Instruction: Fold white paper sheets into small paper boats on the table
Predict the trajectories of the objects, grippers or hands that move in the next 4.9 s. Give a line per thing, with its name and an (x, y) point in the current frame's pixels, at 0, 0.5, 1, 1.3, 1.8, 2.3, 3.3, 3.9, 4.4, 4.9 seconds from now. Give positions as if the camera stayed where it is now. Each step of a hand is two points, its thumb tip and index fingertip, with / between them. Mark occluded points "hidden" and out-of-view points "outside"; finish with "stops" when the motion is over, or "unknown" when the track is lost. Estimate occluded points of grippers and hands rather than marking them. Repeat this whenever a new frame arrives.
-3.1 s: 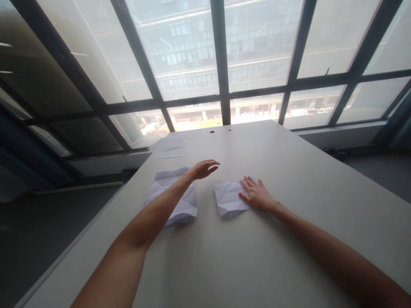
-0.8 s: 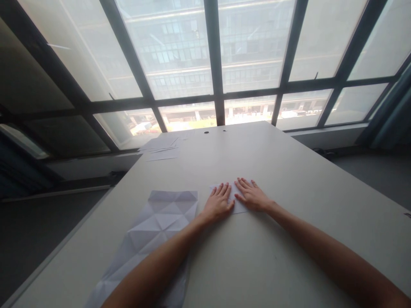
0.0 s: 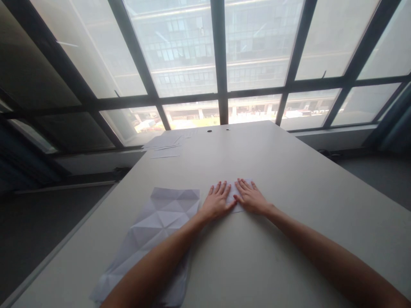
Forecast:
white paper sheet: (232, 198) (238, 196) (233, 196) (234, 196) (235, 200) (236, 184) (237, 186) (239, 196) (235, 201) (234, 217)
right hand: (235, 196)/(236, 183) (248, 186)/(247, 174) (236, 196)/(236, 183) (240, 197)/(236, 184) (241, 199)/(236, 179) (247, 178)/(253, 168) (247, 183)/(244, 181) (249, 187)/(244, 184) (242, 187)/(240, 186) (236, 199)/(233, 201)

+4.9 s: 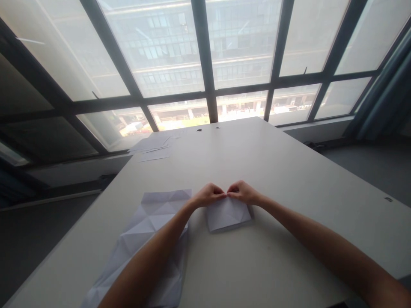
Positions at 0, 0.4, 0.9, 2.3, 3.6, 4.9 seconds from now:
white paper sheet: (228, 213) (224, 200) (224, 189) (226, 188) (229, 202) (226, 191)
left hand: (229, 196)/(225, 203) (223, 184)/(221, 188) (212, 174)/(211, 172) (213, 177)/(215, 184) (223, 183)/(220, 194) (220, 180)/(225, 183)
right hand: (229, 196)/(226, 198) (229, 184)/(232, 188) (236, 175)/(237, 181) (238, 179)/(237, 178) (234, 183)/(233, 188) (234, 178)/(234, 178)

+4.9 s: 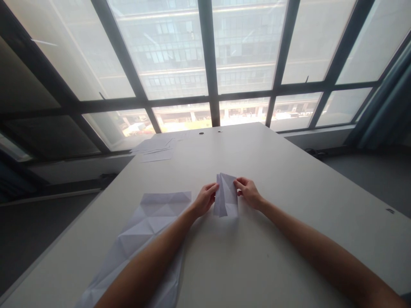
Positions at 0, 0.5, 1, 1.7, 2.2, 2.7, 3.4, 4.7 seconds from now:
white paper sheet: (226, 195) (233, 196) (232, 192) (235, 199) (229, 202) (228, 203) (232, 204) (227, 203)
right hand: (234, 182)/(234, 182) (239, 176)/(229, 186) (244, 181)/(242, 181) (239, 186)/(240, 188) (232, 206)/(226, 196) (235, 213)/(228, 194) (249, 225)/(240, 203) (232, 201)/(229, 189)

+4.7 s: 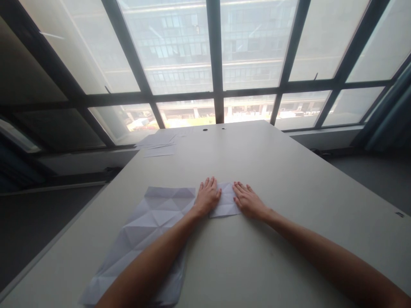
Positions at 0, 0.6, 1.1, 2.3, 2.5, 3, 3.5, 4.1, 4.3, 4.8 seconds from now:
white paper sheet: (229, 199) (231, 199) (232, 200) (234, 201) (234, 201) (234, 203) (233, 204) (232, 202) (231, 201) (233, 207)
left hand: (220, 189)/(218, 180) (222, 189)/(217, 179) (230, 194)/(230, 202) (228, 206)/(239, 204) (228, 206)/(239, 204) (230, 200)/(236, 199) (228, 202)/(235, 189) (226, 215)/(228, 199) (223, 190)/(223, 188) (232, 205)/(227, 190)

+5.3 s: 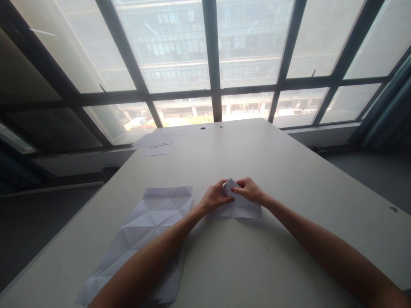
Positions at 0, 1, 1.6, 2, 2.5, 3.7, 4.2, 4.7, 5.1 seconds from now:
white paper sheet: (233, 202) (231, 210) (230, 211) (233, 202) (231, 187) (226, 187) (226, 189) (226, 187) (228, 186)
left hand: (233, 199)/(230, 182) (231, 201)/(225, 205) (232, 200)/(226, 205) (227, 201)/(224, 198) (227, 180)/(226, 178) (221, 180)/(217, 177) (222, 180)/(221, 183) (221, 177)/(224, 177) (225, 186)/(224, 177)
right hand: (233, 189)/(238, 193) (230, 188)/(237, 196) (229, 190)/(238, 198) (233, 184)/(237, 190) (243, 176)/(243, 181) (236, 185)/(239, 190) (235, 186)/(237, 191) (233, 186)/(236, 191) (233, 188)/(232, 188)

